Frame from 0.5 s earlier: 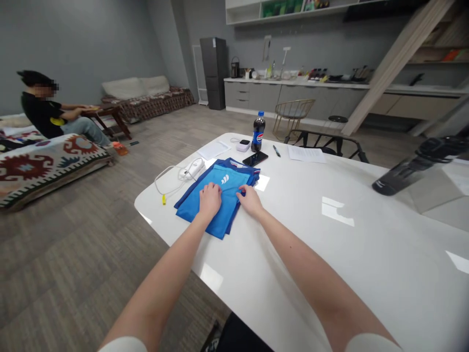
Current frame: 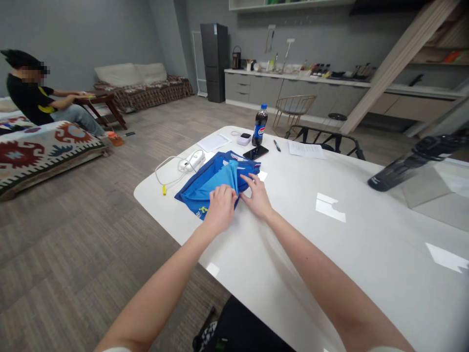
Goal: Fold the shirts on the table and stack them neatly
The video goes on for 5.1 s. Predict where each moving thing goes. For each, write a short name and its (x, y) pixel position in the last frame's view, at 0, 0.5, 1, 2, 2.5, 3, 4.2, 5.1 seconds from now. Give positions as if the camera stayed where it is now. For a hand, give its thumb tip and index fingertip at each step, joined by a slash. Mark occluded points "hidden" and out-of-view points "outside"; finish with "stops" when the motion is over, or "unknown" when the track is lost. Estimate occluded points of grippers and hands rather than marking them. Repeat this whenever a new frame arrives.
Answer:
blue Yantai Marathon T-shirt: (220, 183) (251, 218) (294, 236) (367, 278) (344, 262) (331, 258) (323, 258) (314, 246)
left hand: (234, 196)/(235, 197) (269, 242)/(268, 237) (304, 210)/(289, 196) (388, 270)/(381, 263) (314, 225)/(314, 226) (356, 221)/(357, 218) (311, 178)/(310, 181) (297, 186)/(302, 186)
right hand: (243, 193)/(242, 179) (292, 254)/(281, 249) (350, 320)/(349, 317) (385, 341)/(383, 334) (381, 289)/(379, 290) (365, 260)/(363, 261) (337, 213)/(340, 213) (310, 194)/(316, 191)

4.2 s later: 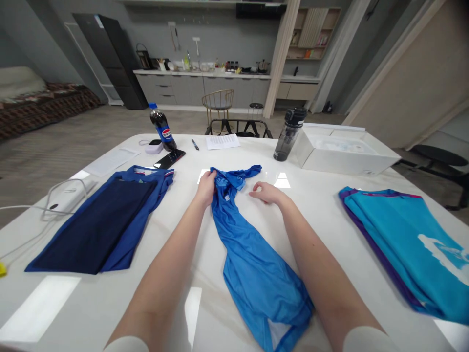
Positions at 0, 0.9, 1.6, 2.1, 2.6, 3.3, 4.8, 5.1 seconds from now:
blue Yantai Marathon T-shirt: (245, 244) (238, 236) (254, 228) (253, 231) (253, 228) (253, 227) (248, 266) (260, 292)
left hand: (216, 170)/(218, 174) (209, 182)/(213, 180) (216, 182)/(202, 171) (232, 177)/(230, 171) (249, 178)/(241, 171) (249, 192)/(253, 186) outside outside
right hand: (249, 194)/(254, 192) (223, 185)/(230, 180) (317, 191)/(327, 185) (265, 181)/(269, 174) (263, 174)/(267, 167) (258, 194)/(255, 186) (316, 328)/(313, 328) outside

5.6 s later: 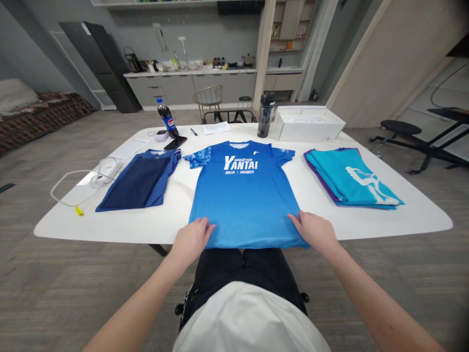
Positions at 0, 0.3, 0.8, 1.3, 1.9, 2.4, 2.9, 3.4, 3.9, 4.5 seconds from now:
left hand: (214, 225)/(208, 227) (225, 201)/(223, 188) (225, 163)/(221, 154) (215, 152)/(206, 150) (219, 146)/(212, 143) (216, 148)/(214, 144) (239, 169)/(236, 162) (243, 185)/(239, 174) (245, 218)/(244, 201) (239, 203)/(239, 189)
right hand: (289, 215)/(299, 220) (270, 196)/(274, 186) (261, 159)/(264, 154) (264, 150)/(273, 150) (258, 143)/(265, 140) (265, 143)/(268, 139) (245, 168)/(249, 160) (248, 183)/(252, 173) (256, 218)/(254, 204) (262, 203)/(261, 190)

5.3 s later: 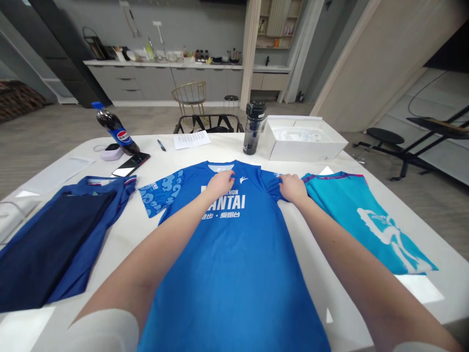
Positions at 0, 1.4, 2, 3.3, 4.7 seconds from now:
blue Yantai Marathon T-shirt: (231, 246) (211, 235) (208, 237) (208, 259) (197, 310)
left hand: (233, 178)/(235, 175) (208, 163)/(213, 172) (202, 186)/(208, 186) (183, 217)/(194, 208) (218, 325)/(228, 312)
right hand: (281, 183)/(279, 178) (210, 160)/(208, 161) (225, 162)/(226, 162) (219, 190)/(222, 180) outside

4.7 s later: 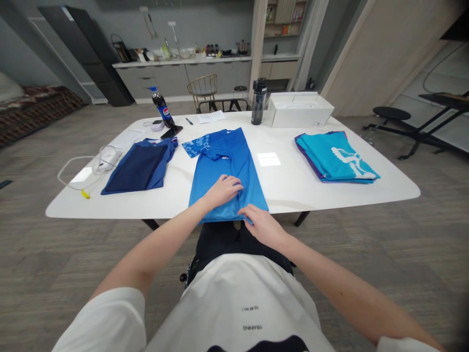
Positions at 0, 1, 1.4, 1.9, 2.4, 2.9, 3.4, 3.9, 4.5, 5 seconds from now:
blue Yantai Marathon T-shirt: (227, 176) (226, 177) (225, 179) (224, 175) (230, 172) (232, 166) (231, 172) (231, 165) (231, 167) (233, 175)
left hand: (237, 191)/(242, 190) (217, 146)/(215, 144) (219, 139)/(216, 139) (219, 137)/(216, 140) (225, 136)/(221, 134) (220, 129)/(217, 130) (228, 147)/(230, 143) (236, 174)/(235, 172) (232, 175)/(233, 176) (195, 136)/(190, 134)
right hand: (248, 219)/(237, 217) (249, 168)/(250, 170) (238, 131)/(238, 130) (242, 127)/(242, 128) (247, 127)/(253, 129) (244, 122)/(245, 122) (236, 150)/(237, 144) (239, 167)/(235, 168) (233, 165)/(233, 166) (215, 139)/(215, 141)

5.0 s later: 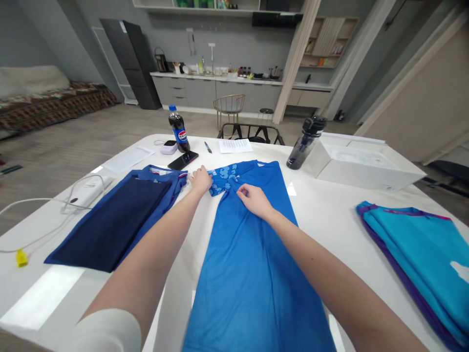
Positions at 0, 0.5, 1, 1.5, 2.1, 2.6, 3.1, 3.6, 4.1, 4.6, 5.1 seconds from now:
blue Yantai Marathon T-shirt: (254, 244) (253, 233) (252, 233) (255, 235) (268, 237) (264, 242) (268, 255) (268, 252) (273, 262) (278, 273) (284, 269)
left hand: (211, 175)/(205, 169) (213, 163)/(210, 166) (237, 168)/(235, 166) (235, 184)/(236, 182) (287, 183)/(283, 177) (268, 200)/(261, 187) (267, 198)/(261, 187) (249, 248)/(243, 242) (232, 298)/(222, 289) (235, 327)/(235, 325) outside
right hand: (239, 192)/(238, 194) (212, 191)/(218, 187) (229, 162)/(233, 167) (244, 168)/(247, 172) (277, 165)/(278, 161) (271, 186)/(272, 180) (277, 211)/(276, 204) (279, 224)/(280, 215) (255, 245)/(244, 239) (264, 247)/(256, 244) (283, 252)/(273, 250)

